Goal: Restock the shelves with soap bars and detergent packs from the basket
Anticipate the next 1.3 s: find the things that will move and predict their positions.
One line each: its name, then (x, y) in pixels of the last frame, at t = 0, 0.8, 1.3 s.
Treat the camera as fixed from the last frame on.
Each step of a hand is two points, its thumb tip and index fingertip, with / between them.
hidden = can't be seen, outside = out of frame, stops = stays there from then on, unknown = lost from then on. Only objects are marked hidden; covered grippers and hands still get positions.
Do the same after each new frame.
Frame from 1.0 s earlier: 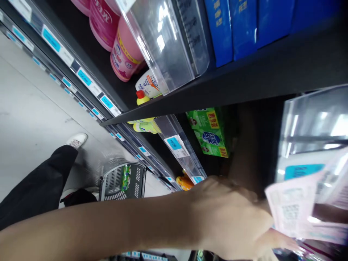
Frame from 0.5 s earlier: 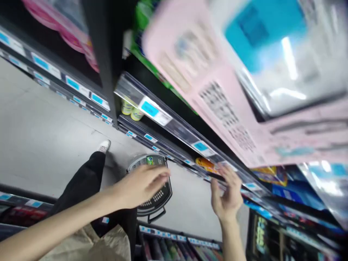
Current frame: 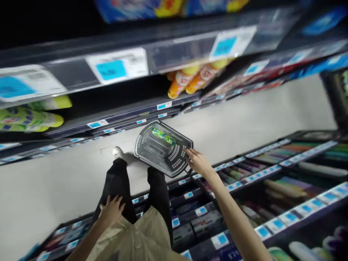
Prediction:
left hand: (121, 208)/(124, 203) (117, 179)/(110, 168) (113, 180)/(110, 166)
right hand: (187, 157)/(181, 151) (173, 148)/(174, 143) (171, 148)/(172, 145)

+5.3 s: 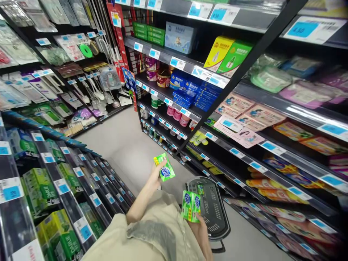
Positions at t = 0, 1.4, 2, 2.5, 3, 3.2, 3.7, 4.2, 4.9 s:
green soap bar pack: (164, 167) (168, 195) (180, 201) (177, 204) (162, 205) (158, 204) stops
green soap bar pack: (191, 206) hidden (194, 219) (191, 216) (184, 223) (183, 221) (183, 213) (181, 217) (189, 213)
left hand: (166, 161)/(165, 159) (175, 193)/(179, 184) (179, 213)/(189, 183) (183, 206)/(187, 188) (173, 200)/(185, 189) (165, 200)/(182, 194) (170, 205)/(185, 194) (158, 203)/(177, 197) (164, 209)/(172, 208)

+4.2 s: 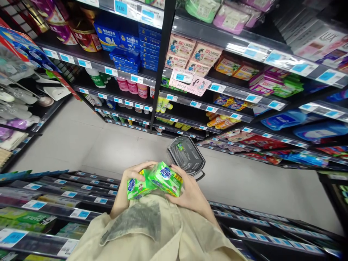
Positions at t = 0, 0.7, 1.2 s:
green soap bar pack: (166, 179) (173, 172) (173, 164)
left hand: (142, 181)/(159, 166) (148, 183)/(157, 177) (146, 183)/(155, 178)
right hand: (168, 197)/(170, 166) (179, 163)/(174, 167) (178, 161)/(171, 166)

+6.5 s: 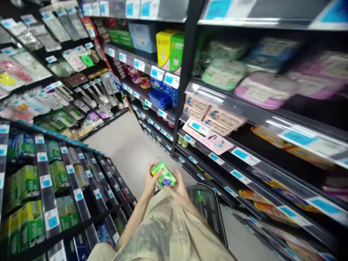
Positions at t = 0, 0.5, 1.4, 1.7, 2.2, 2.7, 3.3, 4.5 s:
green soap bar pack: (164, 175) (192, 205) (196, 185) (195, 188) (184, 190) (181, 189) (181, 190) (177, 192)
left hand: (162, 169)/(157, 165) (198, 202)/(189, 179) (190, 196)/(179, 168) (190, 189)/(183, 171) (174, 188)/(173, 174) (174, 189)/(170, 176) (173, 187)/(171, 176) (171, 206)/(167, 176)
right hand: (166, 185)/(173, 169) (190, 214)/(188, 190) (197, 197)/(204, 176) (196, 195)/(198, 183) (187, 192)/(190, 182) (181, 199)/(187, 183) (187, 193)/(186, 184) (178, 208)/(185, 177)

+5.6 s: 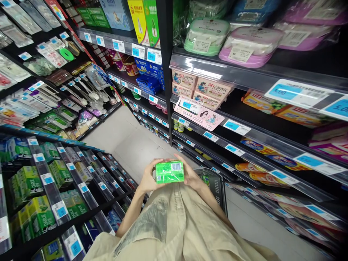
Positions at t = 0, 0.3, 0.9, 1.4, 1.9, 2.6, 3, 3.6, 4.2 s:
left hand: (170, 184)/(165, 160) (176, 184)/(174, 163) (167, 179)/(161, 154) (164, 164)/(165, 157) (165, 177)/(161, 157) (173, 177)/(166, 159) (169, 178)/(177, 159) (165, 174)/(167, 159) (169, 180)/(166, 161)
right hand: (183, 181)/(173, 154) (179, 166)/(178, 152) (175, 171)/(177, 155) (171, 178)/(174, 159) (171, 177)/(174, 157) (172, 178)/(177, 155) (170, 177)/(167, 161) (172, 173)/(171, 156) (183, 175)/(190, 147)

